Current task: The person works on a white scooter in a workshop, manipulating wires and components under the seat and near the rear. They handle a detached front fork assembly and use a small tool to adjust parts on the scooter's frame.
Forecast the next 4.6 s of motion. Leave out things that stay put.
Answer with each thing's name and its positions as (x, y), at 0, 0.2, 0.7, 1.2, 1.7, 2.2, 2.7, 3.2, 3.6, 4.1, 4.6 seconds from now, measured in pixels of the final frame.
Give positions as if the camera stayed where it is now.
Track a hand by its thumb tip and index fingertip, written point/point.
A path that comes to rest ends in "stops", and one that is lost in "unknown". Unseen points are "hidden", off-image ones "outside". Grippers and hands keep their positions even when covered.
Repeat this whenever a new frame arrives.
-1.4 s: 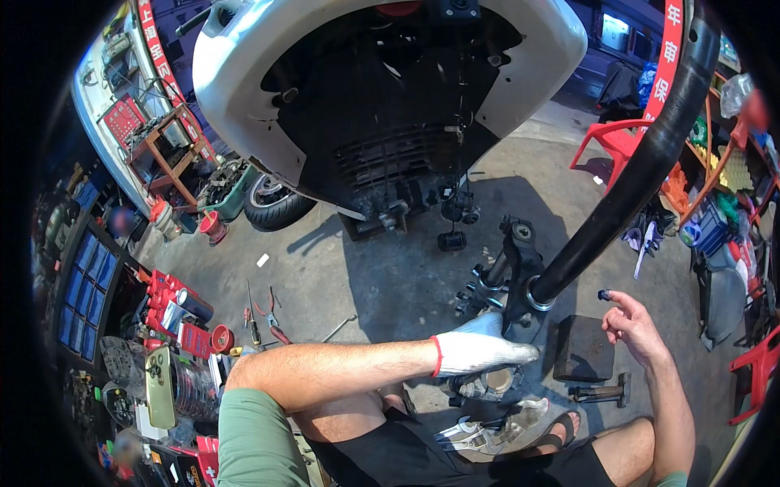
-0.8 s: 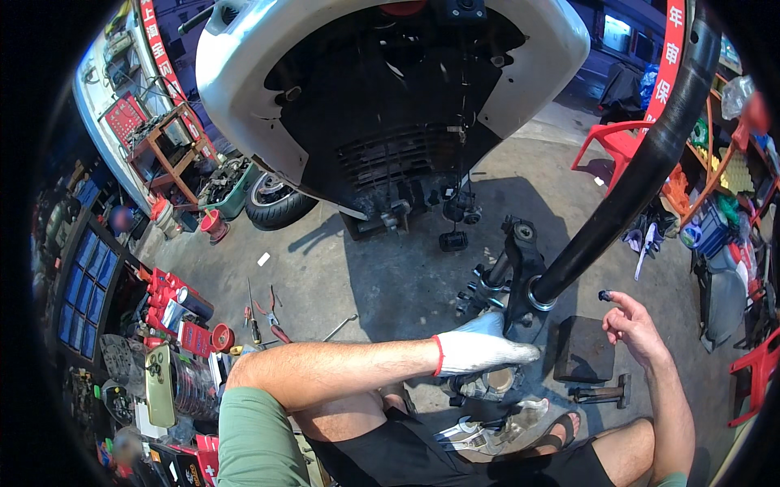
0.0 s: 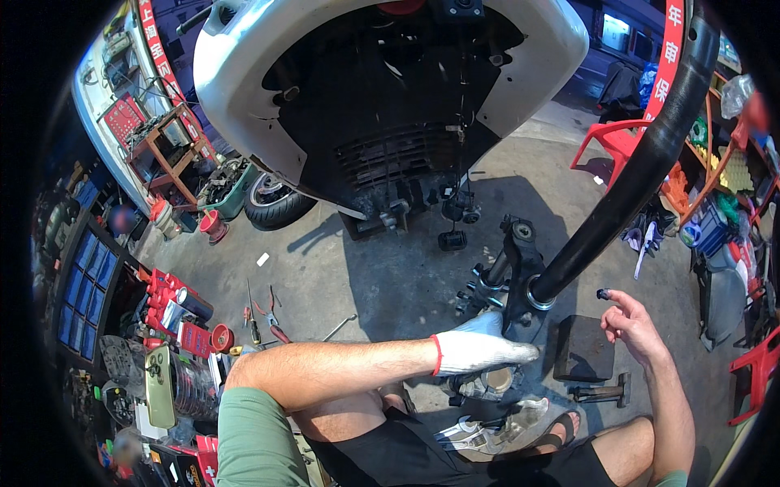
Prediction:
black and silver front fork assembly: (530, 293) (530, 293) (529, 293) (529, 294) (530, 294) (530, 294) (528, 295) (530, 294) (534, 297) (563, 309) (613, 332)
left hand: (547, 354)/(520, 346) (542, 355)/(516, 348) (544, 354)/(514, 353) (541, 354)/(516, 356) (542, 353)/(519, 354) (540, 356)/(521, 352) (543, 355)/(518, 352) (536, 355)/(521, 355) (538, 356)/(533, 352) (561, 357)/(560, 344) (611, 369)/(610, 360)

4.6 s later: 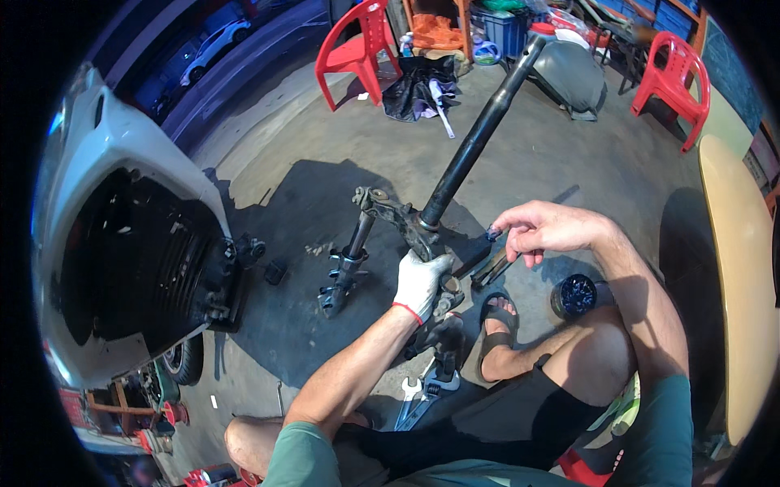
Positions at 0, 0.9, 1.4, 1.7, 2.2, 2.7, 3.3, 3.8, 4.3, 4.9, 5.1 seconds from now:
black and silver front fork assembly: (413, 229) (423, 237) (423, 243) (423, 239) (427, 250) stops
left hand: (449, 257)/(442, 250) (460, 263)/(442, 262) (455, 268)/(438, 265) (457, 271)/(440, 268) (385, 277)/(376, 266) (277, 340)/(272, 327) (280, 327)/(274, 311) (258, 368)/(254, 357) (273, 375)/(273, 365) (247, 375)/(249, 366) (242, 381)/(242, 372)
right hand: (515, 245)/(493, 235) (525, 248)/(503, 234) (524, 242)/(501, 231) (511, 238)/(490, 223) (446, 239)/(423, 225) (420, 250)/(412, 228) (318, 269)/(303, 243) (217, 322)/(213, 299) (151, 296)/(148, 282) (112, 259)/(110, 251) (102, 250)/(101, 247)

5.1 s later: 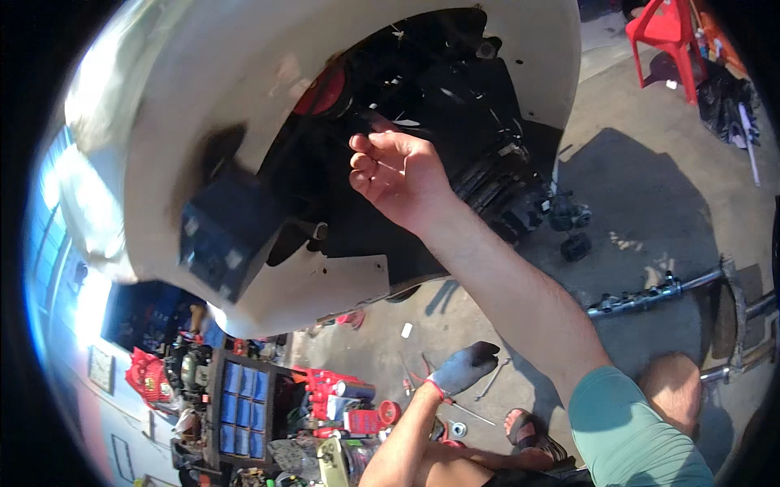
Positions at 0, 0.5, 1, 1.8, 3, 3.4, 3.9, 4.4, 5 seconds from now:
left hand: (494, 363)/(495, 349) (465, 399)/(461, 393) (457, 393)/(453, 390) (448, 401)/(442, 398) stops
right hand: (378, 138)/(373, 132) (349, 157)/(337, 131) (330, 147)/(326, 129) (297, 164)/(313, 129) (308, 171)/(314, 129) (302, 179)/(311, 130) (313, 181)/(317, 131) (312, 162)/(322, 120) (305, 175)/(314, 121)

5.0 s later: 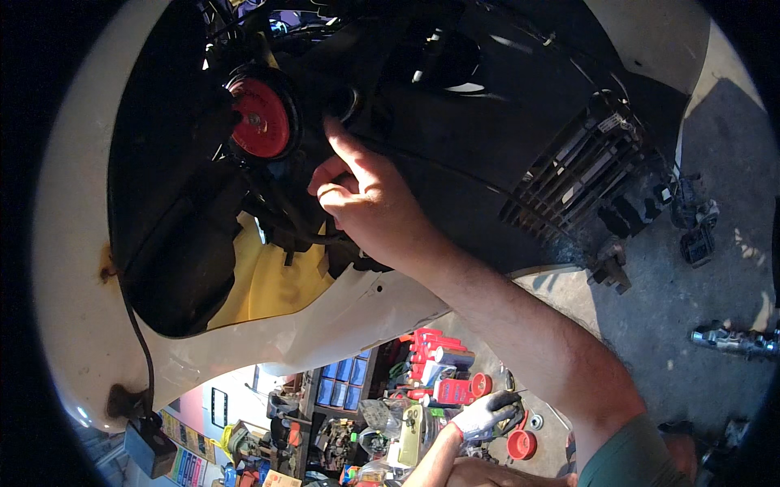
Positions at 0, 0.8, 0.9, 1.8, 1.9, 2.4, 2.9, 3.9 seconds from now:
right hand: (326, 195)/(328, 121) (370, 176)/(359, 130) (378, 176)/(368, 129) (371, 132)/(356, 91) (367, 134)/(352, 95) (367, 157)/(344, 108) (373, 177)/(358, 113) (387, 177)/(374, 119)

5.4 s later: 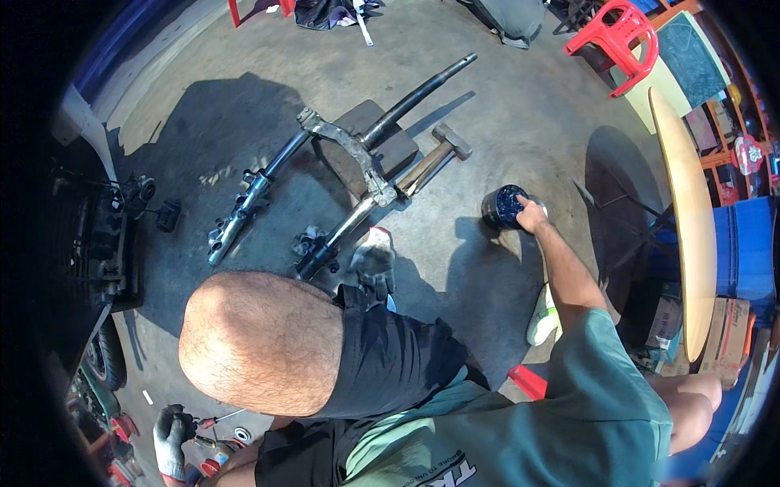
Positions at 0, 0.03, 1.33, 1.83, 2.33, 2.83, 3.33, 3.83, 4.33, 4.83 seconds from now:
left hand: (177, 416)/(178, 409) (176, 417)/(178, 409) (183, 413)/(182, 399) (218, 443)/(210, 419) (196, 450)/(191, 439) (199, 451)/(195, 434) (197, 454)/(191, 439) (196, 457)/(189, 441) (190, 457)/(185, 442) (191, 457)/(180, 441)
right hand: (521, 215)/(518, 194) (521, 214)/(518, 194) (413, 139)/(404, 128) unknown

